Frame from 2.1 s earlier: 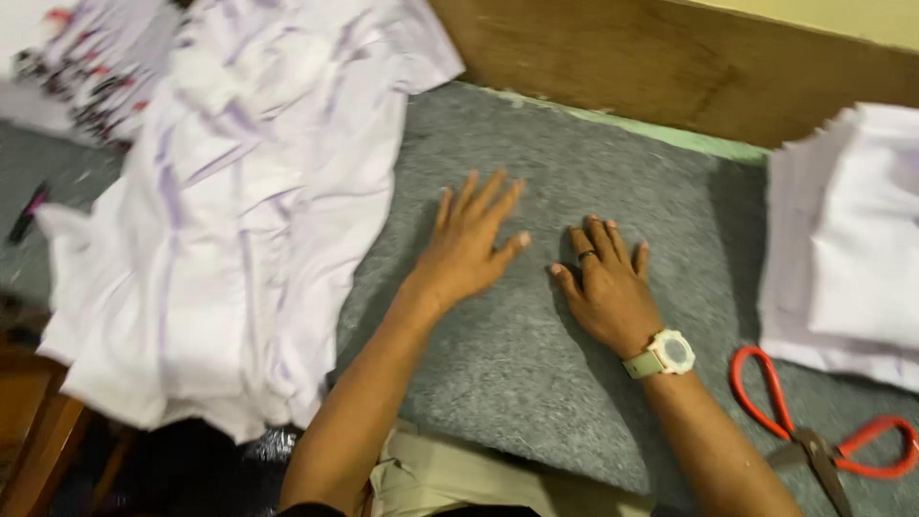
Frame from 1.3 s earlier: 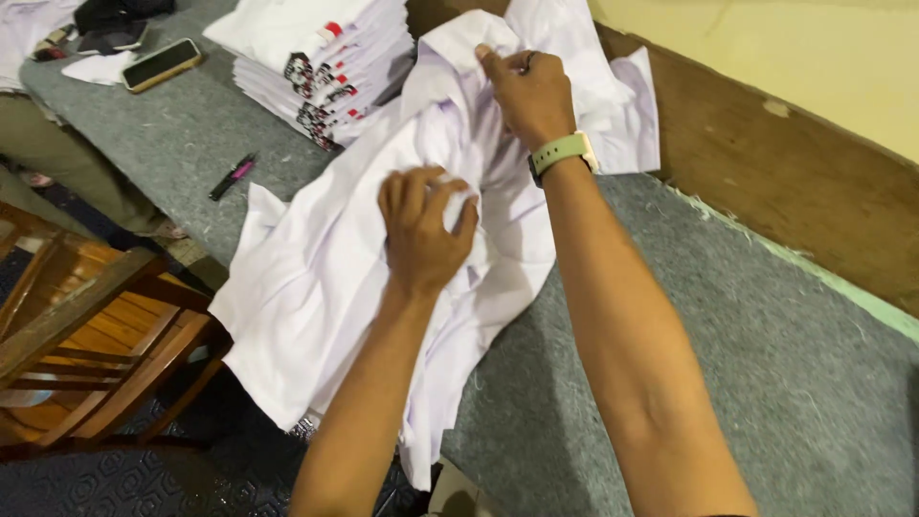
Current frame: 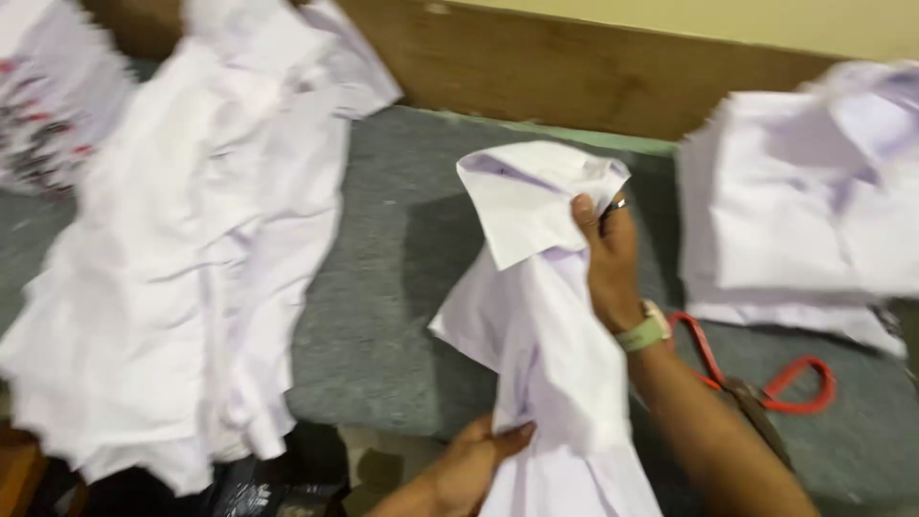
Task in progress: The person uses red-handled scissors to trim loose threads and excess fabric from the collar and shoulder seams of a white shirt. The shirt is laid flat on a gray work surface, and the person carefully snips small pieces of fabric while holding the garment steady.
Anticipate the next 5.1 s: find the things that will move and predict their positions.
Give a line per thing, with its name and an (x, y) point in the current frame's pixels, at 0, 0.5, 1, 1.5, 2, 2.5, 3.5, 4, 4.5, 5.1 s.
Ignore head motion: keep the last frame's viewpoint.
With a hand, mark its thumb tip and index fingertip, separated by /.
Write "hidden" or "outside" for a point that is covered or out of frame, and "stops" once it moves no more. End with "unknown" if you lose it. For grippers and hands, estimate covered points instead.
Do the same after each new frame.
white collared shirt: (553, 337) (577, 341) (568, 323) (553, 373) (536, 357) (554, 335) (541, 371) (526, 352) (523, 323) (518, 300)
red-handled scissors: (744, 391) (744, 391) (744, 391) (744, 391) (744, 391) (766, 436) outside (645, 258) (484, 234) (493, 249)
left hand: (533, 429)/(541, 411) (584, 256)/(567, 274) (440, 192)/(447, 182) (410, 166)/(409, 177) (422, 228)/(418, 174) (481, 218)/(490, 203) (563, 312)/(577, 270) (514, 240)/(519, 227) (411, 237)/(405, 218) (401, 219)/(414, 198)
right hand: (581, 198)/(578, 176) (625, 252)/(621, 237) (766, 297)/(755, 298) (766, 304)/(756, 316) (771, 413)/(766, 377) (800, 471)/(789, 428) outside (679, 255)/(644, 252) (481, 249)/(489, 225) (504, 253)/(494, 231)

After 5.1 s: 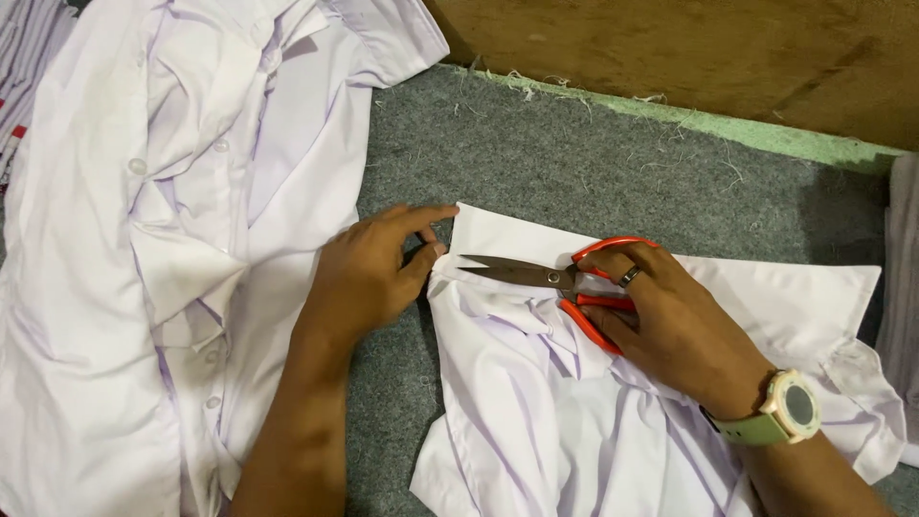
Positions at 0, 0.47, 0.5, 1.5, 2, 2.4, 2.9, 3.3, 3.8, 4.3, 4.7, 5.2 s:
white collared shirt: (610, 409) (610, 428) (610, 430) (613, 430) (613, 425) (614, 424) (608, 430) (614, 426) (611, 425) (611, 442) stops
red-handled scissors: (563, 280) (562, 295) (562, 294) (567, 300) (560, 298) (559, 299) (563, 282) (560, 286) (545, 310) (563, 331) (554, 334) (575, 333)
left hand: (434, 248)/(454, 211) (444, 239)/(445, 241) (444, 239)/(443, 241) (443, 246)/(440, 250) (436, 246)/(441, 254) (436, 246)/(443, 252) (373, 193)/(336, 124) (453, 308)/(437, 268) (443, 301)/(449, 268) (443, 270)/(450, 278) (441, 258)/(444, 265) (448, 251)/(448, 265)
right hand: (588, 311)/(574, 271) (586, 310)/(580, 268) (586, 310)/(581, 269) (577, 310)/(570, 275) (572, 304)/(565, 277) (571, 301)/(559, 279) (584, 288)/(585, 245) (587, 296)/(590, 242) (581, 319)/(571, 265) (579, 333)/(574, 284) (580, 338)/(576, 286) (583, 333)/(583, 286)

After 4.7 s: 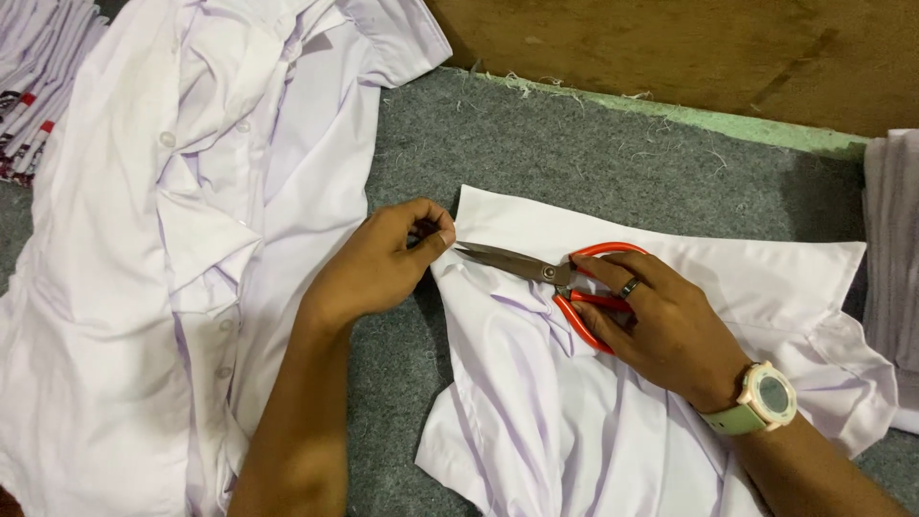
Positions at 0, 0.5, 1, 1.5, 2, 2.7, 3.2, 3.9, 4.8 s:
red-handled scissors: (556, 274) (563, 271) (558, 269) (560, 269) (564, 269) (547, 262) (561, 258) (561, 267) (593, 256)
left hand: (447, 234)/(450, 241) (454, 227)/(453, 241) (461, 226)/(459, 241) (452, 221)/(450, 232) (442, 210)/(441, 219) (454, 218)/(451, 224) (399, 185)/(401, 188) (444, 251)/(449, 244) (486, 233)/(478, 201)
right hand: (580, 309)/(575, 257) (583, 303)/(582, 257) (579, 302)/(578, 255) (579, 302)/(580, 256) (582, 302)/(586, 251) (567, 293)/(565, 249) (578, 293)/(583, 245) (584, 301)/(586, 252) (609, 285)/(624, 238)

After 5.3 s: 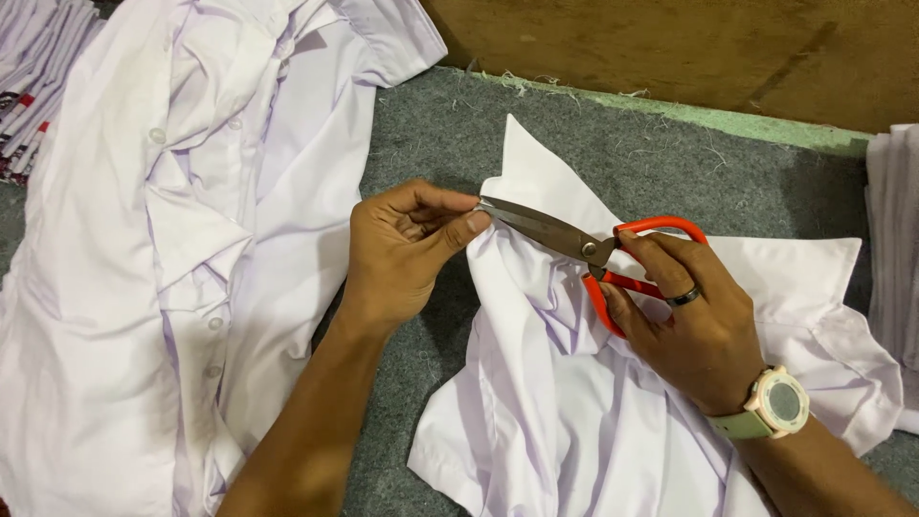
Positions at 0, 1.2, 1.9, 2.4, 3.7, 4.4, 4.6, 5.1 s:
white collared shirt: (610, 395) (610, 388) (613, 392) (612, 392) (604, 402) (603, 422) (595, 415) (606, 443)
red-handled scissors: (596, 251) (591, 251) (591, 253) (589, 253) (761, 184) (792, 245) (832, 229) (866, 256)
left hand: (484, 220)/(472, 204) (480, 221)/(420, 176) (481, 221)/(418, 173) (485, 223)/(418, 170) (435, 207)/(406, 157) (565, 358)/(572, 341) (567, 378)/(556, 362) (618, 325)/(594, 308)
right hand: (610, 278)/(626, 233) (608, 280)/(617, 235) (606, 283)/(617, 236) (602, 283)/(615, 234) (727, 227)/(785, 189) (747, 300)/(813, 247) (766, 280)/(849, 234) (804, 296)/(894, 248)

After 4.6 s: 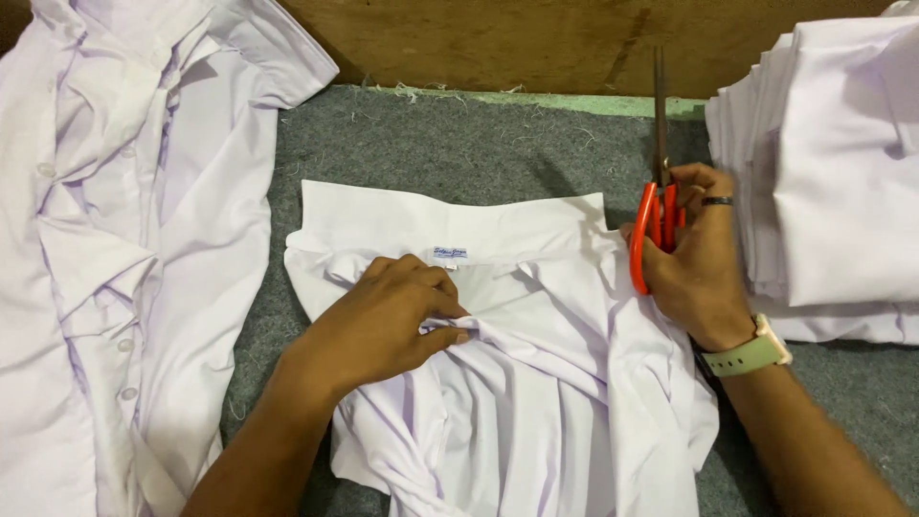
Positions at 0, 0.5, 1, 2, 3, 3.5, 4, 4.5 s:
white collared shirt: (510, 373) (513, 391) (513, 371) (522, 358) stops
red-handled scissors: (662, 175) (685, 192) (696, 207) (690, 308) (686, 295) (679, 297) stops
left hand: (468, 338)/(463, 329) (504, 282)/(485, 273) (580, 252)/(583, 163) (591, 248)/(591, 250) (576, 237)/(574, 246) (573, 236)/(574, 245) stops
right hand: (625, 227)/(674, 177) (650, 234)/(703, 181) (680, 245)/(708, 200) (711, 355)/(713, 310) (703, 338)/(700, 290) (691, 341)/(697, 299) (694, 337)/(698, 296) (685, 326)/(692, 292)

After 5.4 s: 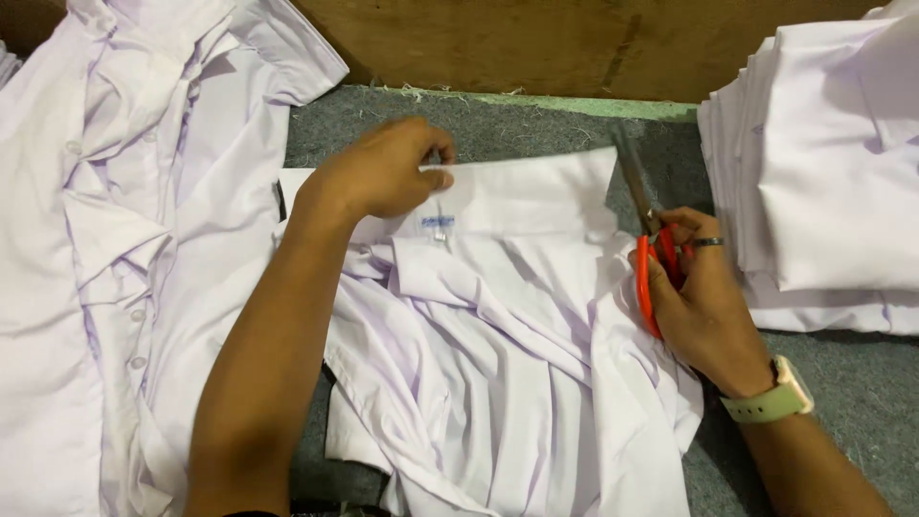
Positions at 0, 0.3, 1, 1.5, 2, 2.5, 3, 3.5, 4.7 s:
white collared shirt: (503, 352) (489, 329) (481, 347) (489, 338) (491, 333) (504, 344) (496, 343) (499, 347) (502, 339)
red-handled scissors: (650, 227) (678, 214) (632, 219) (647, 223) (523, 325) (542, 316) (578, 283) (625, 243) (574, 298)
left hand: (447, 181)/(443, 175) (413, 57)/(397, 62) (339, 199)/(314, 215) (355, 174)/(346, 186) (383, 199)/(376, 190) (386, 245)/(404, 142) (412, 264)/(453, 208) (455, 298)/(462, 239) (464, 280)/(461, 271)
right hand: (650, 258)/(662, 215) (644, 253)/(688, 217) (616, 275)/(640, 223) (652, 256)/(675, 210) (553, 312)/(532, 313) (553, 321)/(558, 301) (552, 327)/(585, 287) (621, 288)/(644, 227) (586, 318)/(593, 286)

